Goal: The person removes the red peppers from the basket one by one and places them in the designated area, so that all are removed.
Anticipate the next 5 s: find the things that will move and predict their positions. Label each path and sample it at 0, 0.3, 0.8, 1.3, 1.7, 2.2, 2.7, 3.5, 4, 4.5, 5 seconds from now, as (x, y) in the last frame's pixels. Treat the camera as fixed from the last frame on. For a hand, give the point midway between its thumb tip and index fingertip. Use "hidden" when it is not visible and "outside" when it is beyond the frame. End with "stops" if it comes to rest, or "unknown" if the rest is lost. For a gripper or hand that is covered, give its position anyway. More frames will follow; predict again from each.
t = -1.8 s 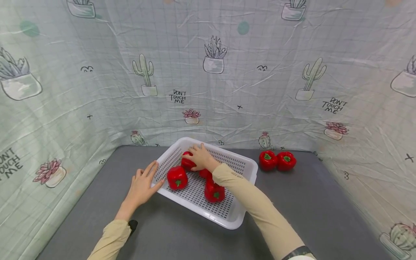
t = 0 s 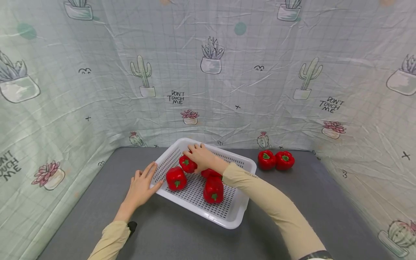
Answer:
red bell pepper: (188, 163) (191, 162) (197, 160) (216, 163) (235, 166) (251, 169) (259, 172) (272, 172) (276, 172) (274, 170) (272, 172)
right hand: (187, 164) (190, 162) (195, 161) (212, 164) (231, 167) (248, 169) (256, 170) (271, 169) (274, 170) (272, 168) (271, 169)

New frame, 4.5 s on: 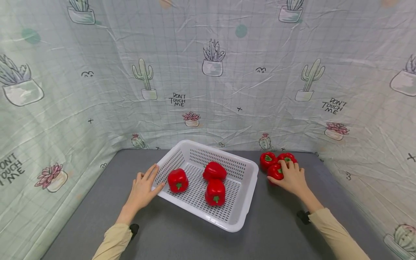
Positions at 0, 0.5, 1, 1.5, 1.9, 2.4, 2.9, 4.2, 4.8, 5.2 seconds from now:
right hand: (275, 170) (273, 171) (272, 173) (272, 172) (272, 171) (267, 166) (255, 160) (196, 148) (179, 160) (173, 173)

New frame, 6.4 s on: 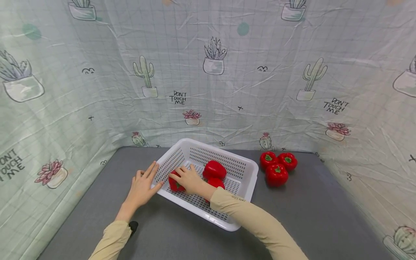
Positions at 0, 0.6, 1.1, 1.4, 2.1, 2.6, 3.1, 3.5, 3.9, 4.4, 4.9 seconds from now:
red bell pepper: (177, 181) (180, 183) (180, 183) (181, 185) (183, 182) (189, 179) (202, 176) (215, 175) (230, 178) (251, 178) (280, 181)
right hand: (174, 185) (177, 184) (178, 185) (179, 186) (180, 183) (185, 180) (198, 177) (213, 176) (226, 178) (248, 180) (278, 182)

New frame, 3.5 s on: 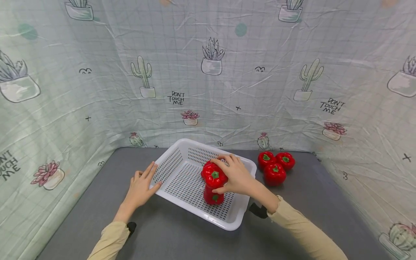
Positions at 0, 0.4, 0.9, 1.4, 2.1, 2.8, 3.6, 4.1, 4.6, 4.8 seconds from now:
red bell pepper: (214, 175) (229, 178) (249, 178) (278, 180) (302, 182) (298, 180) (294, 175) stops
right hand: (211, 176) (225, 178) (246, 180) (276, 181) (301, 181) (299, 177) (292, 172) (291, 170) (291, 173) (291, 174)

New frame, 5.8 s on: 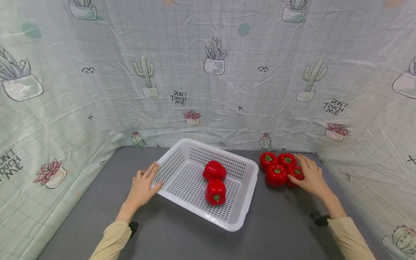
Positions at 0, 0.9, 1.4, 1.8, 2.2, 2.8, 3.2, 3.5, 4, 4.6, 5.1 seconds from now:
right hand: (291, 167) (250, 175) (232, 183) (222, 189) (217, 192) (215, 195) (215, 196) (215, 196) (216, 194) (216, 196) (221, 194)

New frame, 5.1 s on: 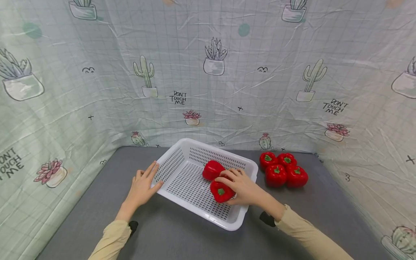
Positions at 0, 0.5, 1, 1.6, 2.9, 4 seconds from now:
red bell pepper: (222, 189) (231, 186) (249, 184) (268, 185) (281, 192) (281, 193)
right hand: (220, 193) (229, 188) (248, 186) (268, 185) (282, 191) (282, 194)

